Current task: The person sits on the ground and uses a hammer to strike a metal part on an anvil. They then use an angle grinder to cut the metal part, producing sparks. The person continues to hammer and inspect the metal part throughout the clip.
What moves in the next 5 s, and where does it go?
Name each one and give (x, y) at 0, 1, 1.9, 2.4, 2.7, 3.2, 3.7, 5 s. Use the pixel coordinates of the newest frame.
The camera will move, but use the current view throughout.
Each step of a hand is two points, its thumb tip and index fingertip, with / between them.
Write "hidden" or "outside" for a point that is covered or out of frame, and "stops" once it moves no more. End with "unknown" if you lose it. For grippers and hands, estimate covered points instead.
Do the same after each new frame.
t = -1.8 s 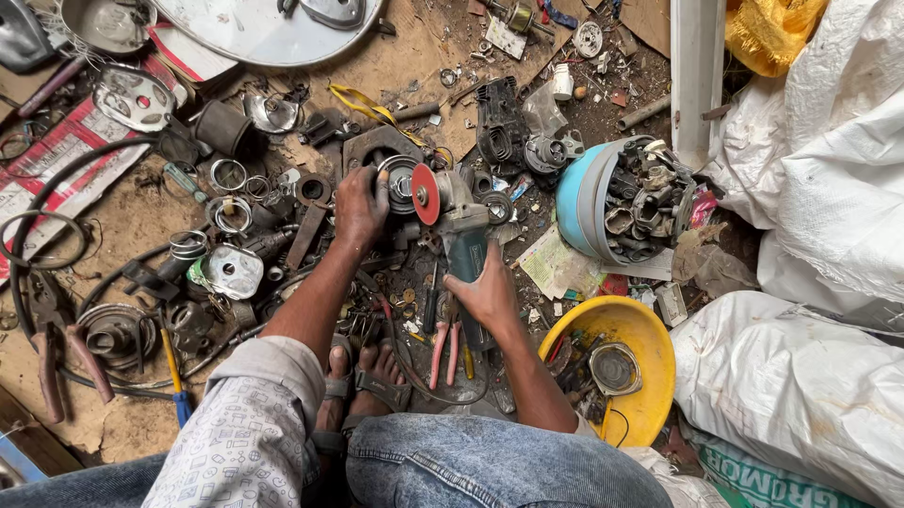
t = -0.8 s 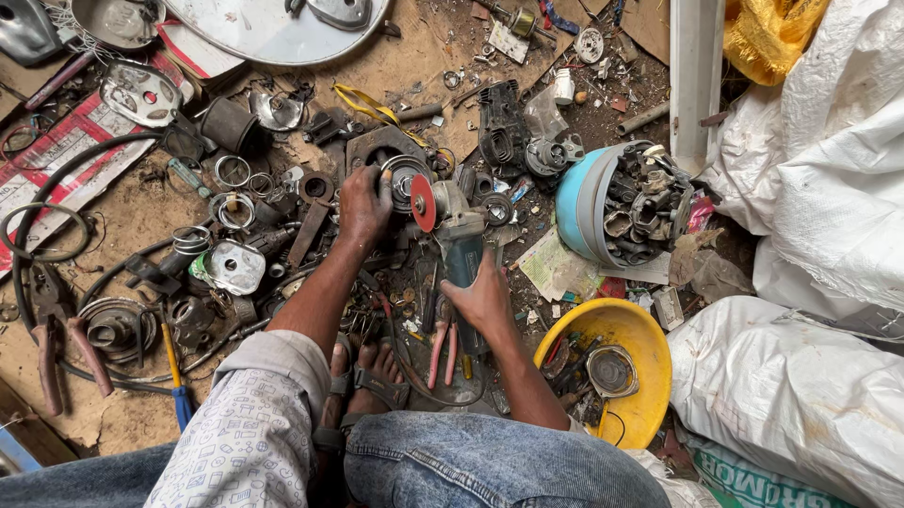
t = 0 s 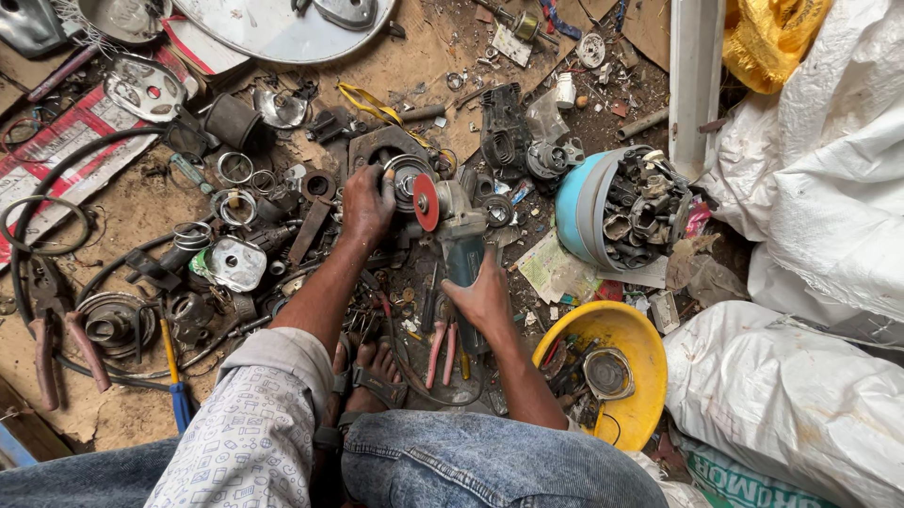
angle grinder with red disc: (460, 243) (460, 242) (548, 277) (571, 279) (572, 278) (555, 274) (549, 280) (536, 290)
round ridged metal part: (407, 182) (404, 183) (415, 173) (415, 173) (415, 173) (415, 173) (415, 173) (414, 206)
left hand: (389, 177)/(385, 176) (386, 176)/(383, 170) (454, 253)/(460, 228) (506, 387)/(532, 375) (500, 390)/(531, 373) (437, 289)/(435, 259) (425, 232)/(386, 178) (445, 240)/(388, 180)
right hand: (447, 286)/(473, 256) (446, 280)/(475, 249) (526, 312)/(522, 292) (546, 304)/(523, 294) (537, 305)/(530, 293) (529, 280)/(555, 277) (521, 288)/(544, 286) (436, 359)/(443, 329)

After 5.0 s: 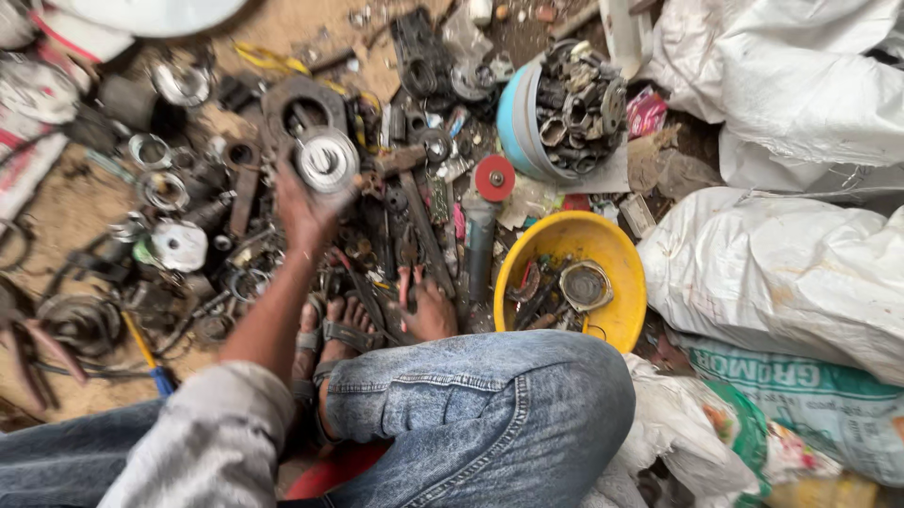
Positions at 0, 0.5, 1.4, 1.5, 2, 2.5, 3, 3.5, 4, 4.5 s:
round ridged metal part: (325, 159) (377, 181) (290, 360) (315, 368) (332, 398) (235, 386) (180, 395) (176, 398) (176, 397) (196, 416)
pliers with pink handles: (410, 272) (445, 233) (423, 293) (405, 276) (367, 295) (373, 323) (362, 338) (365, 340) (358, 345) (356, 351)
left hand: (362, 185)/(288, 137) (415, 235)/(341, 128) (332, 415)/(205, 321) (353, 427)/(244, 324) (214, 383)/(347, 330) (104, 391)/(226, 314) (67, 476)/(171, 315) (94, 473)/(168, 320) (118, 478)/(169, 324) (195, 461)/(213, 335)
right hand: (400, 308)/(401, 280) (473, 283)/(467, 240) (412, 370)/(395, 322) (392, 369)/(386, 320) (363, 384)/(350, 351) (400, 380)/(385, 347) (419, 379)/(382, 352) (415, 384)/(388, 353) (434, 385)/(389, 355) (433, 359)/(427, 339)

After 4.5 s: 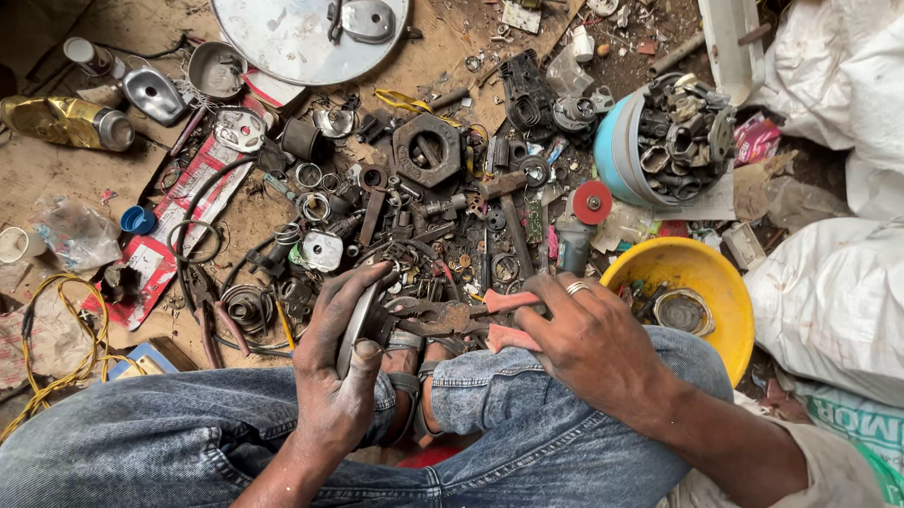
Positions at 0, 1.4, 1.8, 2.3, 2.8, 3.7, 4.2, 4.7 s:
round ridged metal part: (366, 325) (371, 223) (421, 153) (429, 141) (440, 149) stops
pliers with pink handles: (473, 317) (514, 291) (512, 295) stops
short dark metal punch: hidden hidden hidden hidden (479, 229) (445, 147) (435, 141) (438, 140)
left hand: (374, 341)/(382, 270) (339, 199)/(358, 204) (407, 132)/(411, 134) (412, 126)/(403, 123) (418, 157)/(412, 142) (435, 180)/(415, 146) (451, 148)/(446, 128) (455, 145)/(449, 129)
right hand: (539, 338)/(536, 317) (511, 299)/(521, 302) (475, 238)/(464, 219) (466, 237)/(467, 232) (470, 226)/(472, 216) (445, 145)/(446, 132) (494, 149)/(507, 118) (530, 264)/(542, 238)

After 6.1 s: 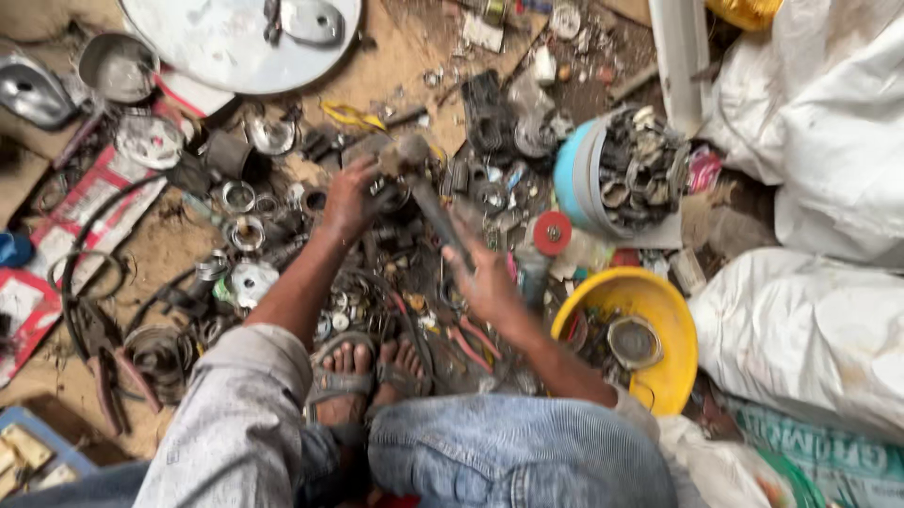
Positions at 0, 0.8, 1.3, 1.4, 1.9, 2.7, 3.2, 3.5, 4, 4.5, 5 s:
round ridged metal part: (381, 183) (381, 183) (381, 183) (381, 183) (381, 183) (381, 183) (373, 169) (372, 175) (450, 248) (466, 280) (557, 388)
rusty hammer: (428, 200) (477, 156) (453, 222) (456, 234) (458, 265) (443, 288) (448, 286) (457, 309) stops
short dark metal punch: (374, 179) (372, 169) (344, 155) (343, 155) (298, 167) hidden hidden hidden hidden hidden hidden
left hand: (396, 186)/(394, 161) (389, 178)/(383, 156) (360, 155)/(348, 144) (349, 151)/(345, 147) (313, 157)/(312, 160) (381, 213)/(337, 154) (391, 204)/(345, 139) (383, 201)/(350, 164) (425, 233)/(406, 192) (418, 202)/(473, 193) (441, 284)/(584, 217)
right hand: (435, 241)/(440, 188) (479, 232)/(479, 191) (465, 270)/(470, 233) (470, 283)/(476, 252) (470, 313)/(478, 281) (466, 327)/(475, 316) (457, 314)/(466, 294) (446, 282)/(447, 263) (465, 225)/(453, 204) (498, 272)/(478, 248) (600, 283)/(600, 251)

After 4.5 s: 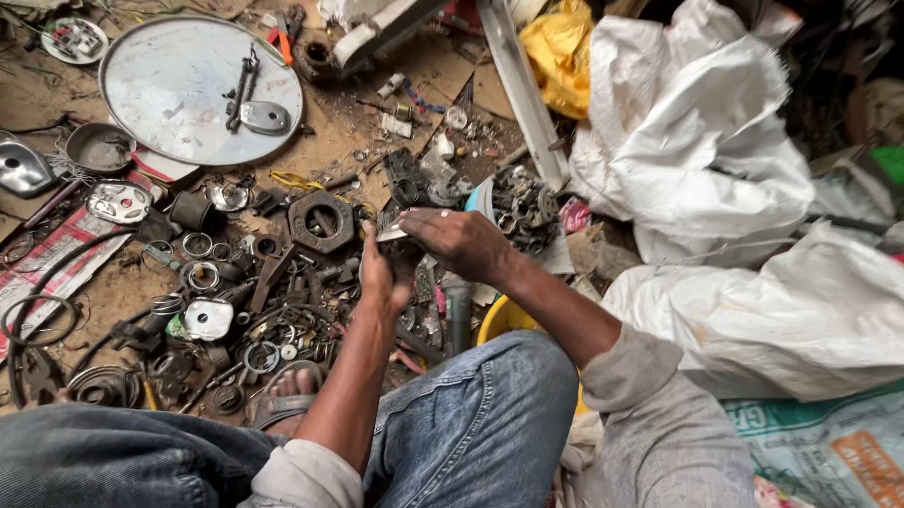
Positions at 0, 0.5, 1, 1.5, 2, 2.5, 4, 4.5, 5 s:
round ridged metal part: (400, 243) (442, 219) (436, 197) (426, 184) (437, 194) (437, 195) (446, 195) (427, 210) (328, 225)
left hand: (365, 227)/(405, 219) (379, 186)/(453, 158) (383, 188)/(452, 172) (369, 178)/(431, 158) (389, 180)/(445, 166) (389, 180)/(443, 169) (410, 176)/(437, 186) (409, 192)/(442, 207) (317, 218)/(313, 217)
right hand: (422, 239)/(406, 220) (478, 215)/(477, 203) (483, 215)/(482, 192) (441, 263)/(465, 179) (437, 258)/(474, 172) (438, 259)/(473, 173) (477, 214)/(476, 186) (454, 215)/(462, 192) (414, 252)/(408, 234)

